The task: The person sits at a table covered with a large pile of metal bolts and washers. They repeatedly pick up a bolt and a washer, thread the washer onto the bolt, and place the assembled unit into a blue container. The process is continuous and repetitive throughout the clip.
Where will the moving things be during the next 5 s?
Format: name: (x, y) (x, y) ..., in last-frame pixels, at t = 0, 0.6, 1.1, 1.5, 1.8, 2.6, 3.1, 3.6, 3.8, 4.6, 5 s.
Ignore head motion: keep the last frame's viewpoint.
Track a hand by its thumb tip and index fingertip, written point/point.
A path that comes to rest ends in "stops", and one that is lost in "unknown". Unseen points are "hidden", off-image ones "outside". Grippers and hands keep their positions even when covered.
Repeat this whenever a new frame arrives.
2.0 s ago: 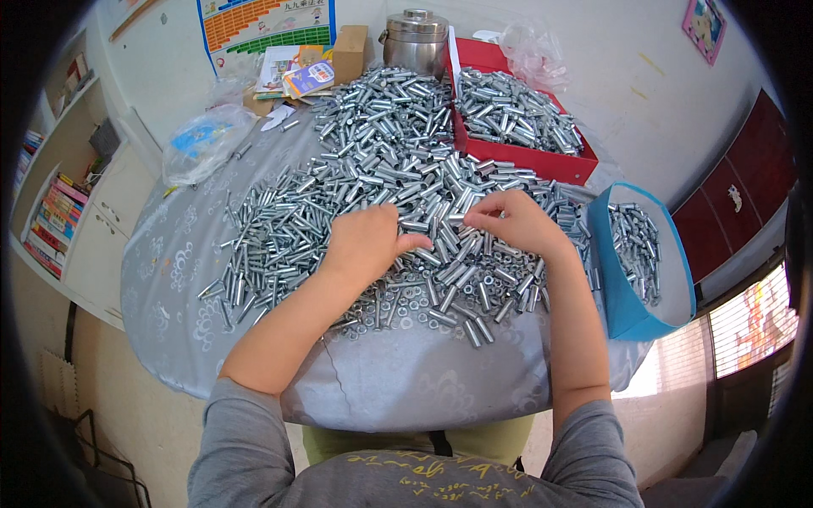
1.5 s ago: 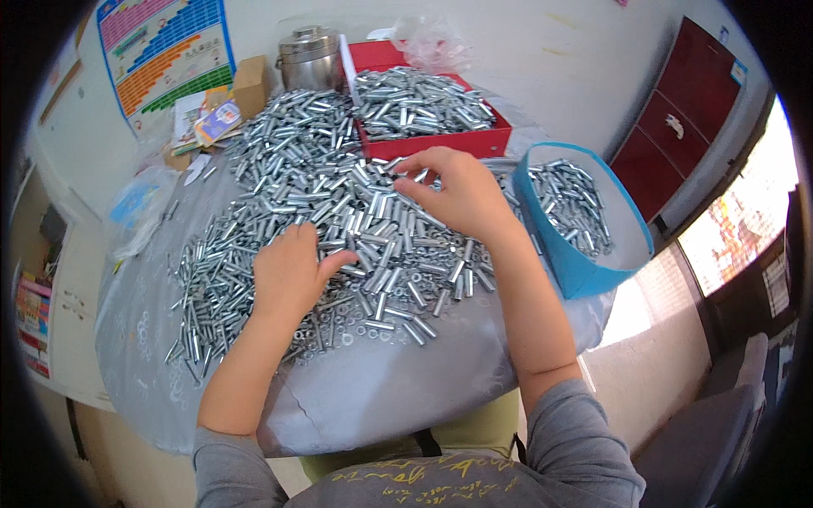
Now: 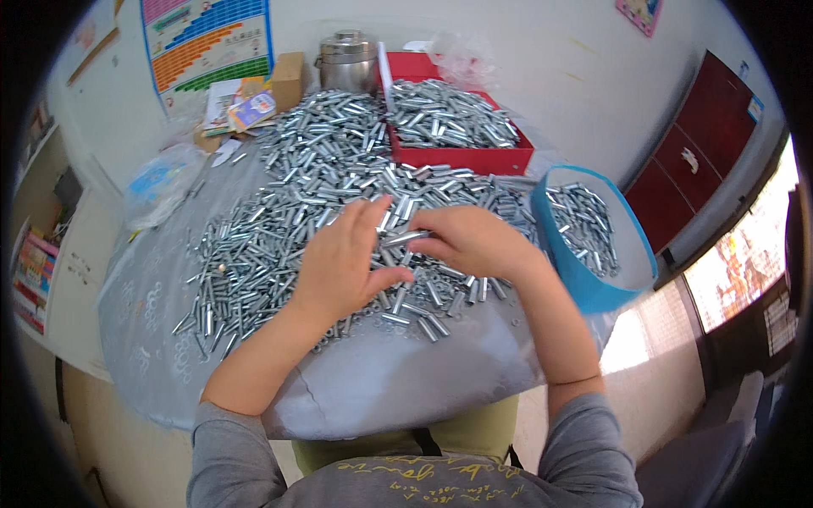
small bunch of silver anchor bolts: (404, 237) (364, 229) (365, 228) (363, 231) stops
left hand: (411, 271)/(379, 206) (388, 261)/(344, 237) stops
right hand: (422, 241)/(426, 228) (369, 215)/(390, 240) (374, 216)/(380, 227) (376, 202)/(374, 215) (367, 220)/(371, 232) (368, 223)/(366, 228) (368, 213)/(364, 224) (367, 216)/(357, 220) (370, 210)/(359, 211) (369, 216)/(357, 220) (369, 208)/(361, 220)

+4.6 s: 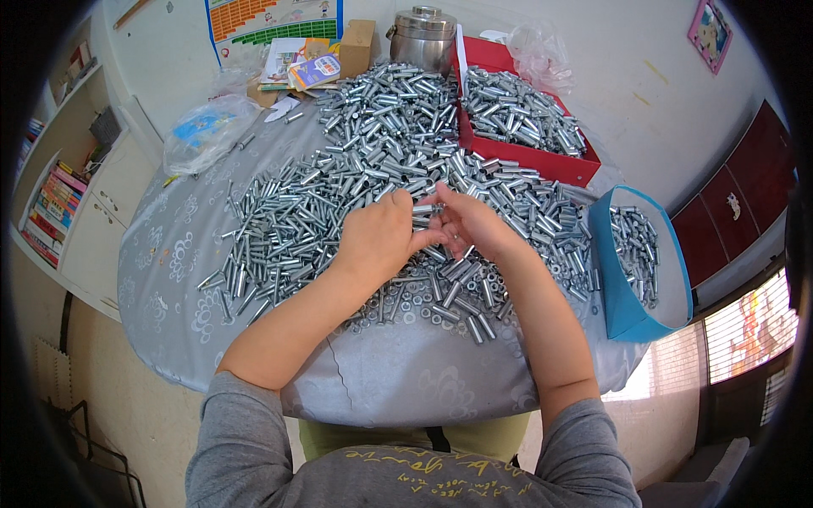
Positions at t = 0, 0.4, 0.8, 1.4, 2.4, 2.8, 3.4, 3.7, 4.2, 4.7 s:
left hand: (442, 241)/(397, 213) (441, 240)/(396, 212) (442, 241)/(397, 213) (442, 240)/(394, 213) (441, 248)/(400, 221) (415, 219)/(373, 168) (430, 228)/(394, 147) (437, 234)/(403, 152) (446, 240)/(422, 162) (575, 274)/(579, 197)
right hand: (436, 200)/(421, 202) (439, 192)/(426, 202) (439, 196)/(429, 203) (440, 183)/(443, 196) (436, 222)/(437, 217) (464, 203)/(471, 165) (581, 196)/(597, 164) (634, 259)/(646, 238) (627, 272)/(640, 256) (627, 276)/(636, 270)

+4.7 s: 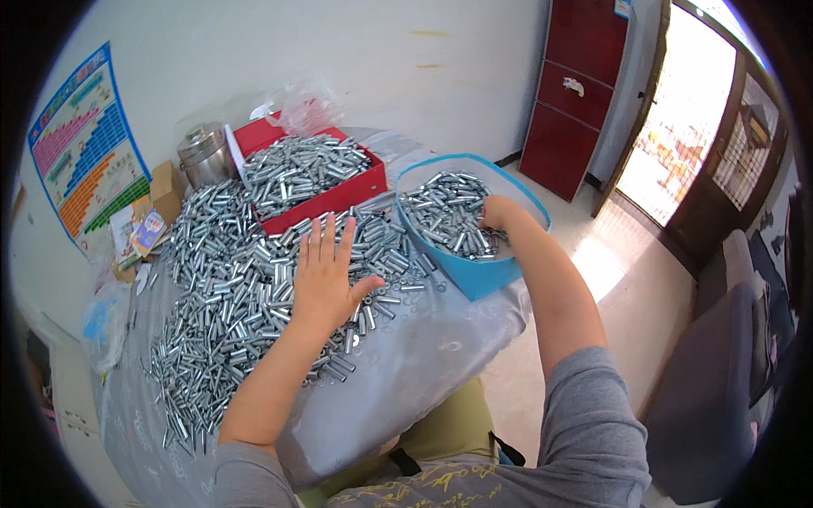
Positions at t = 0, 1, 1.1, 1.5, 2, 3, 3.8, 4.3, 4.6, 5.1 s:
silver sleeve anchor bolt: hidden hidden hidden hidden hidden hidden (438, 202) (281, 227) (221, 251) (234, 264)
left hand: (381, 282)/(345, 220) (459, 233)/(436, 222) (453, 232)/(434, 222) (437, 233)/(422, 226) (435, 236)/(419, 228) (365, 221)/(354, 212) (418, 223)/(408, 216) (279, 222)/(280, 216) (223, 241)/(229, 243) (251, 268)/(232, 270)
right hand: (479, 227)/(486, 217) (469, 212)/(460, 213) (468, 213)/(457, 210) (468, 232)/(461, 221) (459, 255)/(457, 245) (437, 200)/(447, 194) (436, 205)/(435, 203) (284, 212)/(286, 209) (233, 244)/(235, 257) (246, 236)/(260, 253)

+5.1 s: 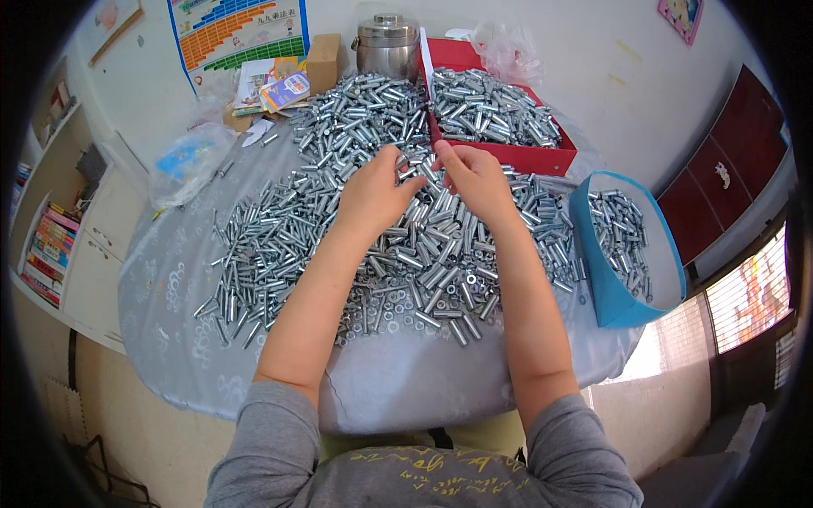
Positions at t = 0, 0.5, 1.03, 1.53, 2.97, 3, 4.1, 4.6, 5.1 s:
silver sleeve anchor bolt: (404, 165) (430, 187) (429, 182) (422, 184) (422, 179) (422, 181) (420, 192) (418, 195) (451, 199)
left hand: (424, 179)/(397, 170) (430, 206)/(414, 184) (424, 208)/(412, 188) (423, 207)/(409, 185) (419, 210)/(405, 190) (418, 210)/(404, 190) (418, 208)/(402, 187) (419, 206)/(401, 183) (384, 215)/(368, 189)
right hand: (440, 145)/(437, 169) (433, 162)/(438, 179) (436, 170)/(434, 178) (429, 182)/(421, 185) (434, 182)/(420, 175) (433, 182)/(420, 176) (422, 185)/(426, 198) (415, 193)/(415, 198) (447, 209)/(456, 200)

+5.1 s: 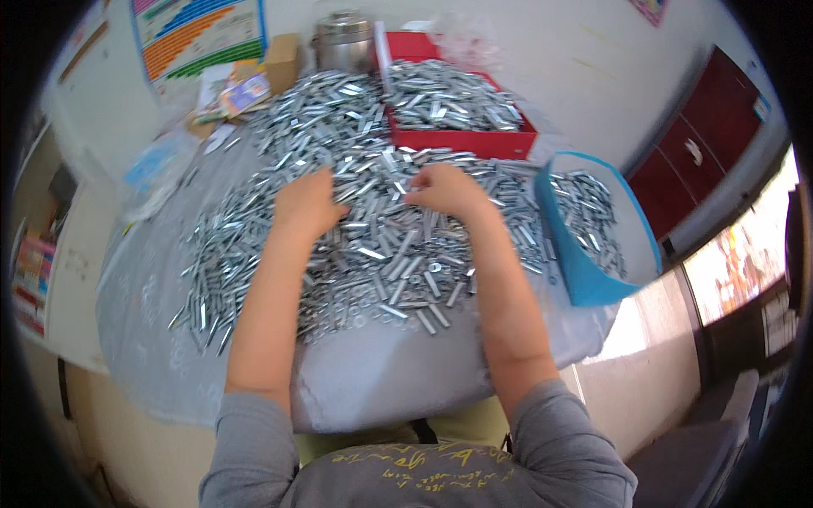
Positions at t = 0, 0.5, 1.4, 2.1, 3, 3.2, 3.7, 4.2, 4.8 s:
silver sleeve anchor bolt: (413, 189) (588, 201) hidden hidden hidden hidden hidden hidden hidden
silver sleeve anchor bolt with nut: hidden hidden hidden (540, 163) (401, 147) (406, 142) (408, 132) (392, 144) (397, 150)
left hand: (345, 210)/(329, 185) (448, 190)/(440, 171) (563, 218)/(558, 206) (545, 174)/(532, 167) (401, 154)/(386, 156) unknown
right hand: (409, 199)/(418, 190) (580, 209)/(584, 202) (581, 247)/(584, 227) (542, 146)/(541, 179) (406, 132)/(404, 152) (411, 124)/(414, 150) (412, 114)/(414, 147) (405, 123)/(393, 148) (411, 135)/(404, 142)

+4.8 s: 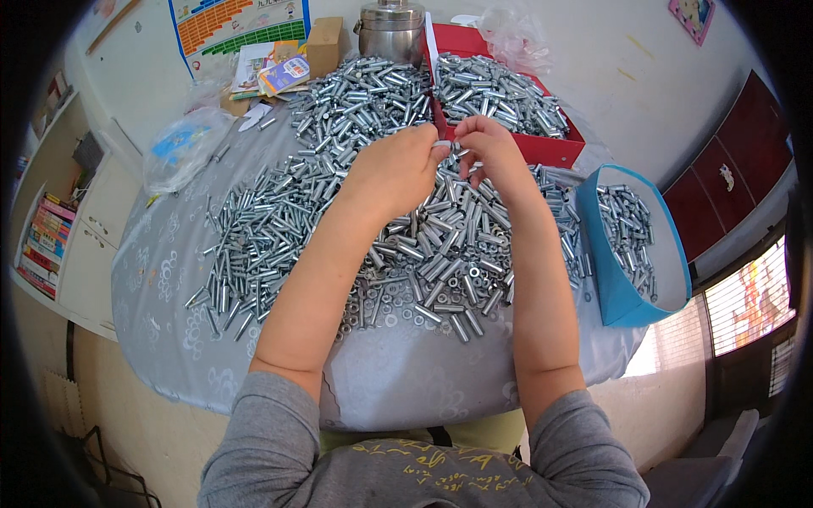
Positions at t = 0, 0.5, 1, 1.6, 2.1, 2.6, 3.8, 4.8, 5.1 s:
silver sleeve anchor bolt with nut: (445, 146) (446, 149) (443, 147) (445, 149) (445, 152) (443, 150) (469, 163) hidden hidden
left hand: (442, 149)/(423, 151) (445, 151)/(425, 154) (440, 152)/(421, 154) (440, 155)/(421, 156) (439, 158)/(421, 158) (436, 160)/(416, 160) (397, 184)/(374, 181) (591, 215)/(580, 187) (629, 234)/(621, 212)
right hand: (461, 131)/(452, 138) (459, 139)/(442, 140) (458, 136)/(443, 142) (457, 137)/(443, 154) (458, 137)/(445, 154) (456, 132)/(453, 153) (459, 170)/(465, 181) (639, 237)/(636, 222) (624, 237)/(623, 225)

